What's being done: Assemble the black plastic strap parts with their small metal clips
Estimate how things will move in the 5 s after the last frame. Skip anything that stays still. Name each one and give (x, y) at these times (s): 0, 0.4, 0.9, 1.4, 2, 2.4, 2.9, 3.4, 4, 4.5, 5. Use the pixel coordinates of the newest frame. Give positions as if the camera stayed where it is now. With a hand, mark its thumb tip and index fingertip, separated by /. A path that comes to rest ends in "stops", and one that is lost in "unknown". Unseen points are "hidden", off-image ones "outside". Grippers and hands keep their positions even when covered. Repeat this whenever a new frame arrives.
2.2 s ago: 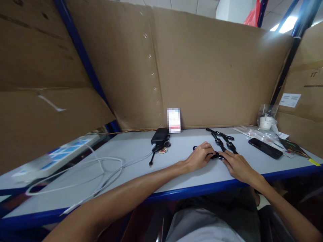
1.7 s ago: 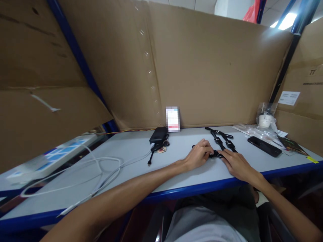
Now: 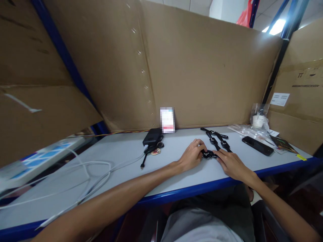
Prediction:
left hand: (198, 153)/(207, 154) (202, 151)/(206, 153) (200, 152)/(207, 156) (200, 153)/(208, 157) (207, 155)/(205, 154) (204, 154)/(207, 157) (209, 159)/(207, 151) (206, 160)/(208, 152) (209, 166)/(199, 159) (209, 165)/(199, 159) (205, 159)/(199, 159)
right hand: (219, 158)/(212, 152) (219, 158)/(211, 152) (218, 158)/(211, 152) (218, 158)/(211, 152) (218, 158)/(211, 153) (218, 158)/(211, 153) (219, 158)/(211, 149) (219, 158)/(212, 149) (213, 162)/(217, 159) (213, 161)/(217, 163) (215, 160)/(217, 160)

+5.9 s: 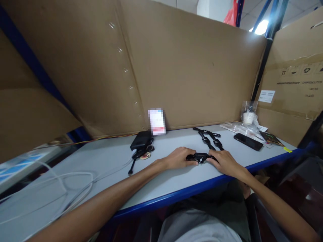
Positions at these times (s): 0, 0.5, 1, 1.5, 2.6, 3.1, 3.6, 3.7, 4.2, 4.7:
black plastic strap: (201, 158) (201, 156) (204, 156) (204, 155) (200, 140) stops
black plastic strap: (218, 143) (218, 143) (218, 143) (218, 143) (225, 137) (207, 154) (203, 157) stops
left hand: (198, 163)/(191, 162) (199, 158)/(197, 152) (202, 161)/(201, 158) (198, 156)/(201, 157) (193, 149)/(195, 145) (183, 140)/(189, 138) (201, 156)/(196, 162) (200, 157)/(196, 161) (201, 160)/(199, 161) (197, 160)/(201, 160)
right hand: (207, 159)/(209, 159) (208, 158)/(209, 157) (209, 158)/(208, 157) (207, 159)/(207, 155) (230, 143)/(233, 145) (215, 158)/(218, 162) (208, 161)/(209, 160) stops

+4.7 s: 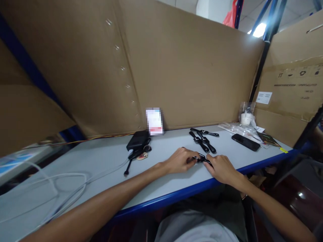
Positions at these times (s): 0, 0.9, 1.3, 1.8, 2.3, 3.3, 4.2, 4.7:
black plastic strap: (201, 158) (200, 157) (201, 158) (200, 157) (201, 158) (201, 154) (202, 151) (200, 151)
left hand: (195, 160)/(199, 160) (197, 162)/(197, 163) (197, 162)/(197, 161) (198, 161)/(195, 161) (199, 161)/(199, 159) (184, 152)/(188, 151) (199, 160)/(201, 157) (187, 150)/(192, 147)
right hand: (205, 162)/(207, 160) (205, 162)/(207, 159) (206, 162)/(207, 160) (206, 162)/(207, 159) (206, 162)/(207, 160) (210, 159)/(207, 157) (210, 159)/(208, 155) (204, 162)/(202, 149)

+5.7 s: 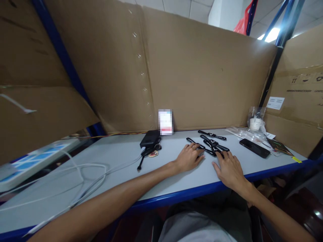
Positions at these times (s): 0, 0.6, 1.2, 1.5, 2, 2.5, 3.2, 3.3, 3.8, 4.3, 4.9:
black plastic strap: (215, 149) (211, 153) (206, 157) stops
black plastic strap: (200, 147) (191, 138) stops
left hand: (204, 156)/(203, 153) (200, 149)/(202, 139) (205, 156)/(200, 161) (202, 155)/(203, 156) (204, 158)/(206, 160) (199, 157)/(203, 160) (198, 156)/(202, 159) (199, 157)/(205, 158) (198, 155)/(202, 158) (201, 155)/(205, 155) (201, 156)/(206, 155)
right hand: (214, 162)/(216, 154) (219, 164)/(212, 161) (216, 165)/(209, 165) (214, 165)/(208, 164) stops

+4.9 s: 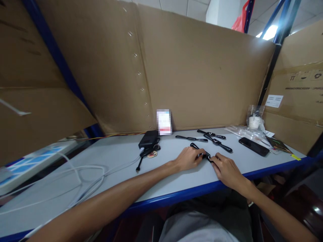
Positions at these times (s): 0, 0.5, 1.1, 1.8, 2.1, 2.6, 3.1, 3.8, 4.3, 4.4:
black plastic strap: (206, 155) (206, 155) (205, 157) (208, 154) (209, 154) (212, 150) (217, 147) (216, 149) (216, 149) hidden
black plastic strap: (217, 142) (217, 142) (217, 142) (217, 142) (217, 142) (217, 142) (217, 142) (223, 145) (220, 143) (212, 148)
left hand: (201, 156)/(205, 155) (200, 156)/(205, 155) (202, 155)/(198, 160) (205, 160)/(205, 158) (205, 158)/(206, 157) (202, 154)/(200, 156) (187, 143)/(188, 141) (187, 142)/(189, 143) (197, 148)/(198, 145) (202, 151)/(199, 150)
right hand: (214, 163)/(210, 163) (214, 163)/(210, 162) (214, 162)/(209, 158) (215, 161)/(212, 159) (216, 161)/(215, 161) (220, 155)/(221, 151) (229, 149)/(230, 147) (229, 149)/(233, 154) (227, 149)/(229, 154) (222, 153)/(225, 158)

